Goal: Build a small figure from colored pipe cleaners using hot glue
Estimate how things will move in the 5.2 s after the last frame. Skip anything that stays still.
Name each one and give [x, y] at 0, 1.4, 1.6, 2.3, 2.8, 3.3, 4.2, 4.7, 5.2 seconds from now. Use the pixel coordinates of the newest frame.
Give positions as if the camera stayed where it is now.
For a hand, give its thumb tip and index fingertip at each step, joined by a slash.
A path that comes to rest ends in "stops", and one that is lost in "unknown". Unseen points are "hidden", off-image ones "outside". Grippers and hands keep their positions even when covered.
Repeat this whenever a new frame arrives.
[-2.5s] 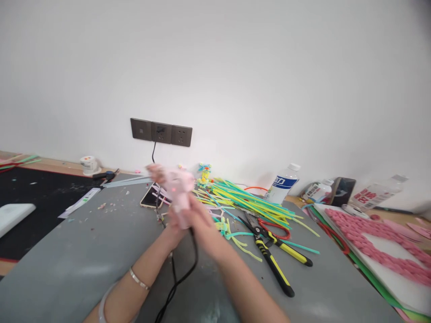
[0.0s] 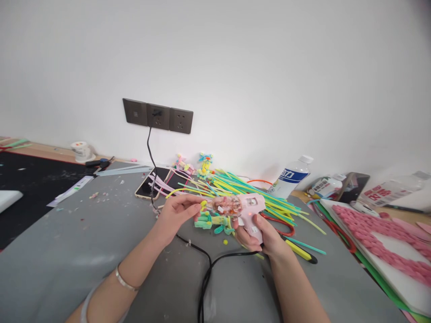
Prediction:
pink hot glue gun: [244, 208] [243, 213] [246, 209] [140, 186] [69, 241] [77, 243] stops
black and yellow pliers: [288, 245] [288, 245] [288, 245] [288, 245] [288, 245] [288, 245] [278, 241] [276, 218] [241, 215]
left hand: [202, 204]/[205, 202] [200, 199]/[197, 199] [199, 198]/[196, 198] unknown
right hand: [253, 215]/[234, 228] [239, 229]/[228, 211] [236, 220]/[230, 205] [156, 216]/[174, 173] [70, 279]/[85, 220] [214, 212]/[212, 219] [283, 256]/[288, 236] [271, 233]/[273, 213] [242, 225]/[241, 205]

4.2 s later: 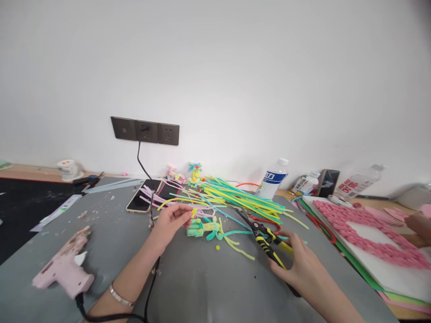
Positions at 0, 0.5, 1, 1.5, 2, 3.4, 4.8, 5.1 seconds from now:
black and yellow pliers: [266, 240] [259, 219] [228, 219] [223, 229] [223, 230] [224, 231] [225, 220] [230, 215]
small yellow pipe cleaner piece: [194, 213] [194, 214] [195, 217] [198, 222] [199, 223] [199, 224] [201, 213] [210, 206]
left hand: [195, 211]/[193, 211] [194, 212]/[192, 212] [194, 215]/[191, 217] [196, 222]/[193, 223] [197, 221]/[194, 223] [198, 220]/[194, 223] [186, 203]/[192, 211] [188, 206]/[193, 212]
right hand: [272, 255]/[275, 235] [257, 234]/[258, 214] [232, 229]/[229, 210] [230, 237]/[223, 218] [230, 238]/[222, 221] [231, 240]/[222, 225] [231, 227]/[226, 212] [236, 225]/[232, 209]

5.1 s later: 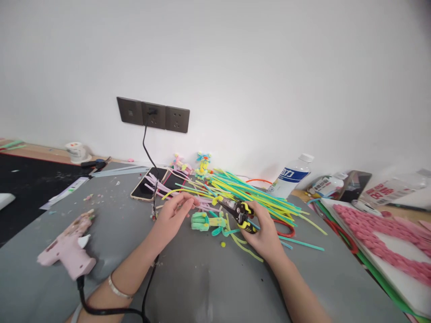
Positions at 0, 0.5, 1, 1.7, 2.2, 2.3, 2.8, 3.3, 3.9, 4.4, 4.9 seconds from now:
black and yellow pliers: [240, 213] [237, 213] [237, 215] [233, 219] [232, 219] [232, 219] [232, 220] [232, 221] stops
small yellow pipe cleaner piece: [217, 200] [215, 201] [213, 204] [207, 207] [205, 208] [206, 208] [205, 209] [203, 209] [201, 207] [203, 210] [203, 210]
left hand: [193, 198]/[198, 205] [197, 203]/[202, 211] [203, 212]/[207, 209] [204, 216]/[207, 208] [203, 214]/[205, 211] [202, 214]/[204, 211] [202, 213]/[202, 220] [200, 212]/[197, 219] [198, 209]/[193, 218] [199, 213]/[195, 220] [199, 212]/[193, 221]
right hand: [244, 222]/[241, 205] [243, 223]/[241, 206] [243, 224]/[238, 208] [239, 226]/[233, 211] [238, 227]/[232, 215] [239, 227]/[232, 215] [239, 227]/[233, 215] [237, 230]/[232, 213] stops

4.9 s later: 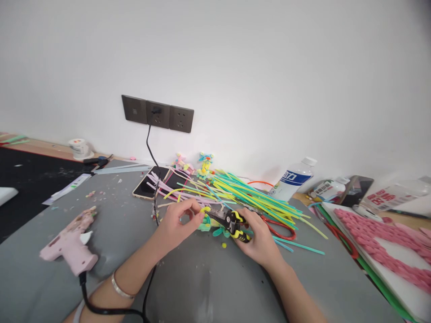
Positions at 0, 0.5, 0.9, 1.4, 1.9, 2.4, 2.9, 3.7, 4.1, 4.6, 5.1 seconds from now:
left hand: [202, 212]/[196, 221] [201, 214]/[193, 222] [201, 215]/[194, 222] [204, 212]/[201, 219] [195, 200]/[201, 216] [197, 203]/[202, 216] [199, 205]/[201, 217] [200, 205]/[201, 218] [200, 205]/[201, 220] [199, 205]/[201, 219] [199, 204]/[204, 216]

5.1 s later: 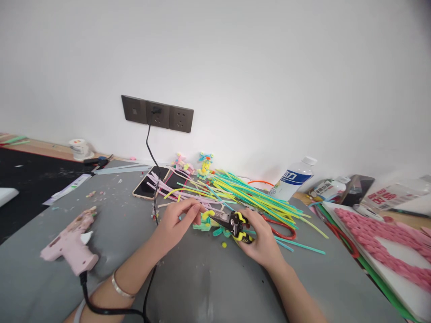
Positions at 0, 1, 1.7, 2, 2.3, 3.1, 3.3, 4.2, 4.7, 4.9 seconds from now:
black and yellow pliers: [236, 225] [235, 227] [235, 226] [239, 219] [264, 213] [293, 271] [293, 279] [274, 245] [278, 253] [278, 253]
small yellow pipe cleaner piece: [207, 214] [208, 217] [204, 210] [201, 205] [200, 203] [201, 203] [202, 202] [203, 204] stops
left hand: [199, 204]/[204, 216] [209, 215]/[206, 227] [206, 210]/[204, 218] [204, 205]/[204, 214] [203, 203]/[201, 209] [204, 204]/[203, 209] [205, 205]/[204, 209] [203, 206]/[204, 212] [205, 208]/[204, 212] [205, 208]/[205, 211]
right hand: [242, 233]/[234, 217] [241, 234]/[233, 218] [240, 234]/[234, 215] [240, 228]/[238, 209] [258, 221]/[267, 206] [300, 289]/[290, 263] [304, 300]/[292, 270] [264, 247]/[274, 237] [205, 218]/[205, 220] [204, 216]/[206, 220]

